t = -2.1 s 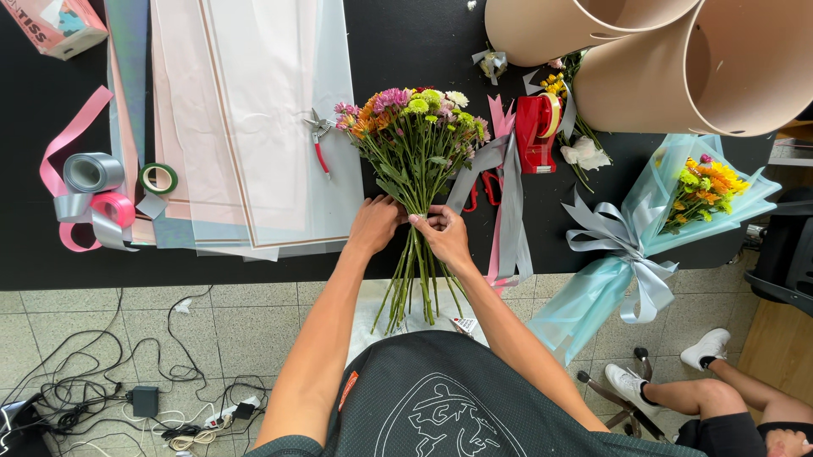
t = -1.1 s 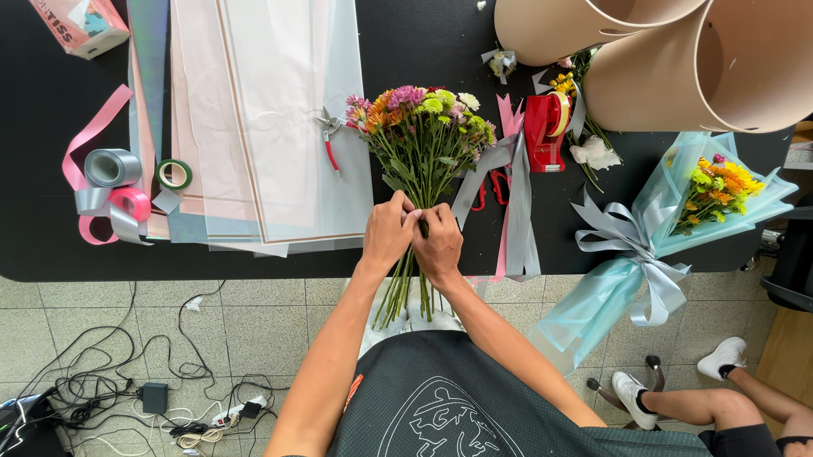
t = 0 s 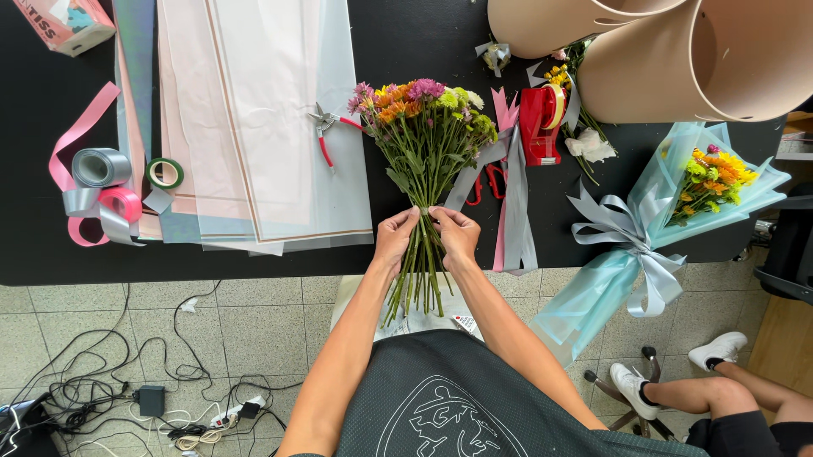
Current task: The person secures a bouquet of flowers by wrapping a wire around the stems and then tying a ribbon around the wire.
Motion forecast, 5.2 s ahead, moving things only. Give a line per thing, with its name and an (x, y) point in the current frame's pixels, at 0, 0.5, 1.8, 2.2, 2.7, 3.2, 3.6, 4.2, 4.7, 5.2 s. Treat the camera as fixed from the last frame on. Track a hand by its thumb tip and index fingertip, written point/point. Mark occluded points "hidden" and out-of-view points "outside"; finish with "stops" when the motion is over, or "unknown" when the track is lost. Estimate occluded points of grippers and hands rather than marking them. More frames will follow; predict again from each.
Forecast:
unwrapped bouquet of mixed flowers: (423, 155) (422, 157) (415, 145) stops
strip of clear tape: hidden hidden hidden hidden (564, 140) (545, 218) (546, 217) (456, 212) (439, 202) (441, 199)
left hand: (416, 206)/(418, 204) (426, 207)/(423, 206) (418, 193)/(420, 195) (431, 197)/(420, 189) (540, 181)/(542, 170) (552, 171)/(543, 166) (540, 168)/(538, 166) (407, 201)/(401, 201) (403, 201)/(400, 205) (405, 197)/(411, 202)
right hand: (429, 209)/(435, 206) (430, 211)/(435, 212) (426, 201)/(422, 195) (500, 178)/(507, 169) (565, 149)/(560, 152) (551, 253)/(547, 253) (554, 256)/(551, 254) (499, 220)/(508, 220) (480, 201)/(487, 200) (473, 199)/(490, 202)

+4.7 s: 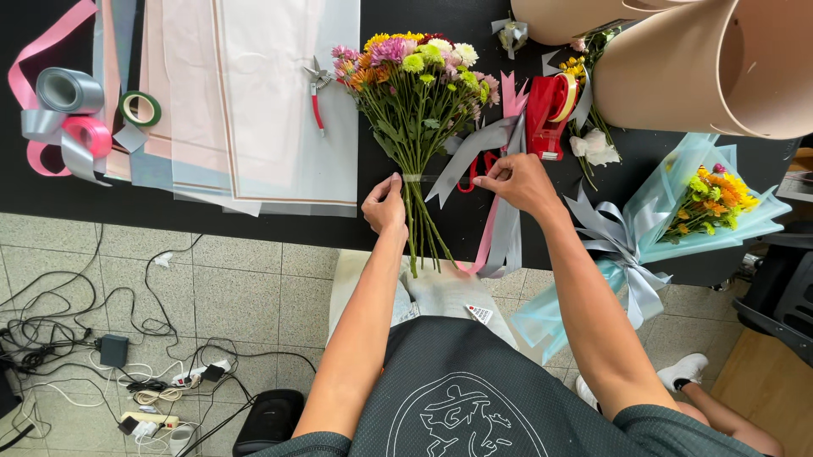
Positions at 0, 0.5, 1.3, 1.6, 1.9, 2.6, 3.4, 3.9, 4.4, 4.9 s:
unwrapped bouquet of mixed flowers: (412, 121) (414, 119) (404, 111) (403, 106) (402, 103) (411, 116) stops
strip of clear tape: (436, 179) (438, 177) (412, 167) (420, 164) (401, 165) (400, 174) (407, 175) (399, 174) (393, 173) (388, 177)
left hand: (398, 174)/(395, 178) (401, 170)/(407, 177) (403, 159)/(405, 171) (400, 158)/(391, 165) (392, 156)/(387, 166) (386, 168)/(399, 186) (394, 165)/(393, 170) (385, 159)/(388, 166) (379, 159)/(384, 166) (359, 165)/(363, 155)
right hand: (478, 183)/(486, 184) (472, 180)/(489, 186) (422, 170)/(445, 173) (429, 183)/(455, 161) (445, 181)/(448, 169) (409, 169)/(403, 176) (399, 174)/(405, 186) (399, 174)/(401, 185) (399, 178)/(403, 187) (403, 180)/(408, 190)

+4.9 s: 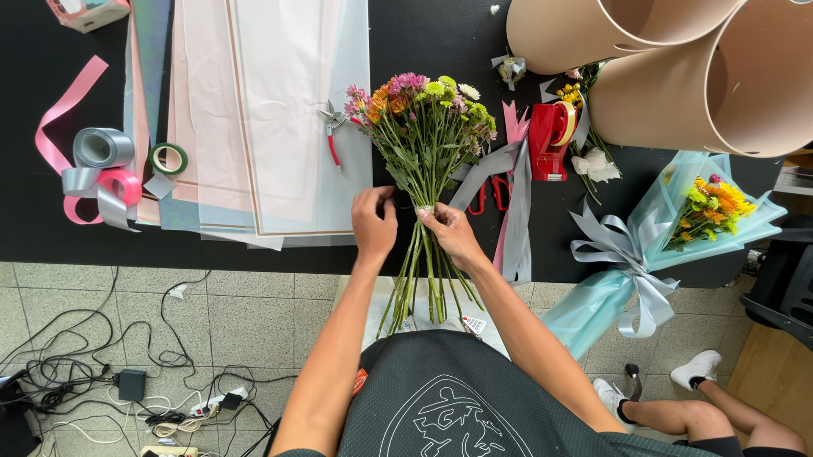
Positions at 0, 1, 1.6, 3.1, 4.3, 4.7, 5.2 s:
strip of clear tape: (406, 208) (423, 211) (420, 213) (428, 210) hidden hidden hidden
left hand: (378, 198)/(381, 189) (418, 211)/(414, 207) (411, 217)/(408, 216) (412, 203)/(421, 205) (421, 206)/(420, 206) (420, 208)/(412, 214) (417, 211)/(412, 210)
right hand: (421, 210)/(426, 220) (424, 213)/(432, 225) (422, 213)/(432, 226) (452, 204)/(436, 209) (434, 210)/(439, 216) (435, 210)/(435, 208) (423, 212)/(419, 214)

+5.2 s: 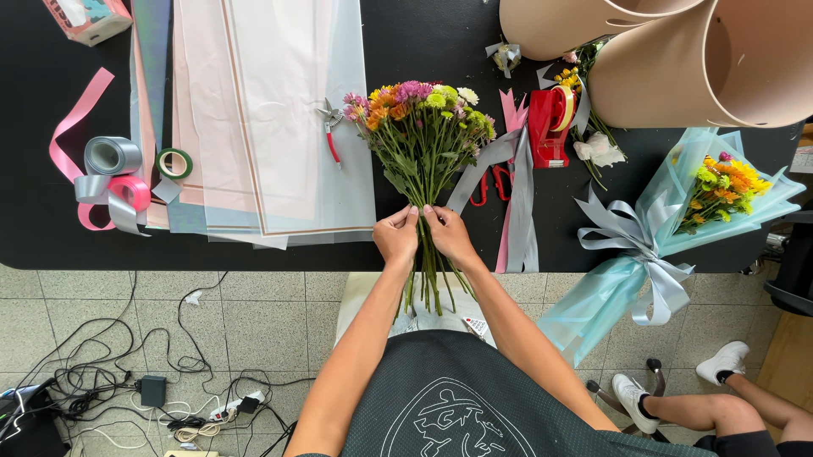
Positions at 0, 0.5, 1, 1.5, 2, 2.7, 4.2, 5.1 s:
unwrapped bouquet of mixed flowers: (423, 156) (422, 156) (421, 158) (420, 159) (418, 160) (423, 161) (406, 101) (446, 75)
left hand: (418, 206)/(414, 206) (402, 214)/(406, 204) (409, 204)/(409, 202) (407, 208)/(410, 208) (406, 215)/(405, 215) (403, 216)/(401, 201) (457, 159)/(445, 132) (443, 171)/(451, 167)
right hand: (424, 206)/(422, 209) (434, 212)/(424, 213) (427, 212)/(430, 205) (426, 214)/(429, 207) (422, 211)/(425, 207) (412, 210)/(419, 209) (429, 183)/(441, 144) (450, 178)/(442, 183)

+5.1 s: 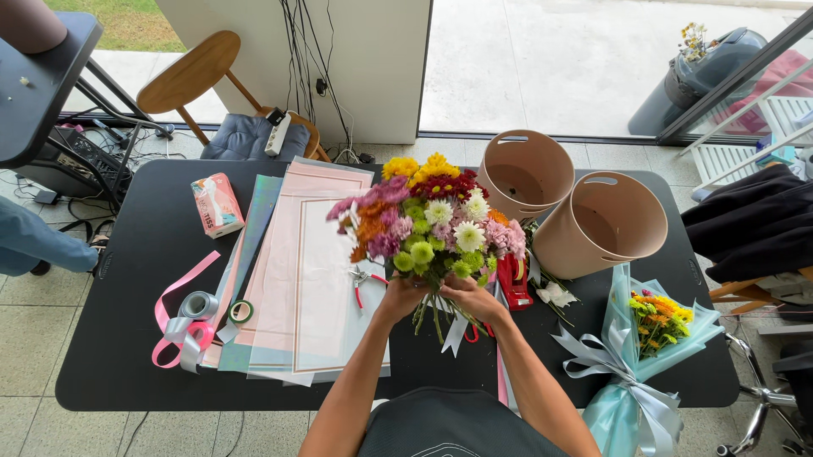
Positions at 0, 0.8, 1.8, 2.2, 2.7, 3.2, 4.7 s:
unwrapped bouquet of mixed flowers: (429, 231) (434, 244) (425, 260) (416, 291) (420, 297) stops
left hand: (433, 286)/(438, 283) (442, 289)/(424, 297) (434, 291)/(423, 273) (427, 323)/(413, 312) (423, 337)/(415, 334) (416, 339)/(413, 335) (532, 306)/(524, 307)
right hand: (437, 287)/(432, 291) (434, 293)/(431, 301) (412, 309)/(431, 289) (410, 333)/(424, 319) (415, 337)/(421, 326) (420, 343)/(422, 346) (539, 372)/(537, 373)

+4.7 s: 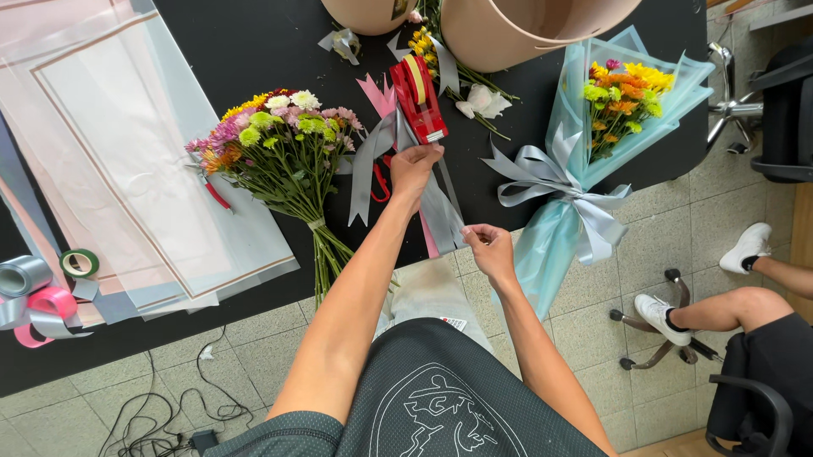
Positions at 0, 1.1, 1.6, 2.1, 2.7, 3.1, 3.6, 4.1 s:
strip of clear tape: (451, 193) (337, 235) (323, 226) (323, 226) (321, 222) (310, 228) (310, 224) (308, 230)
left hand: (445, 145)/(438, 144) (293, 239)/(295, 241) (297, 231)/(298, 235) (294, 236)/(288, 235) (302, 223)/(319, 221) (296, 227)/(309, 229) (306, 221)/(315, 231) (298, 226)/(321, 231)
right hand: (463, 229)/(461, 228) (369, 233)/(382, 234) (349, 224)/(359, 223) (348, 224)/(359, 224) (329, 221)/(347, 219) (307, 229)/(332, 218) (306, 231)/(307, 228) (301, 227)/(312, 227)

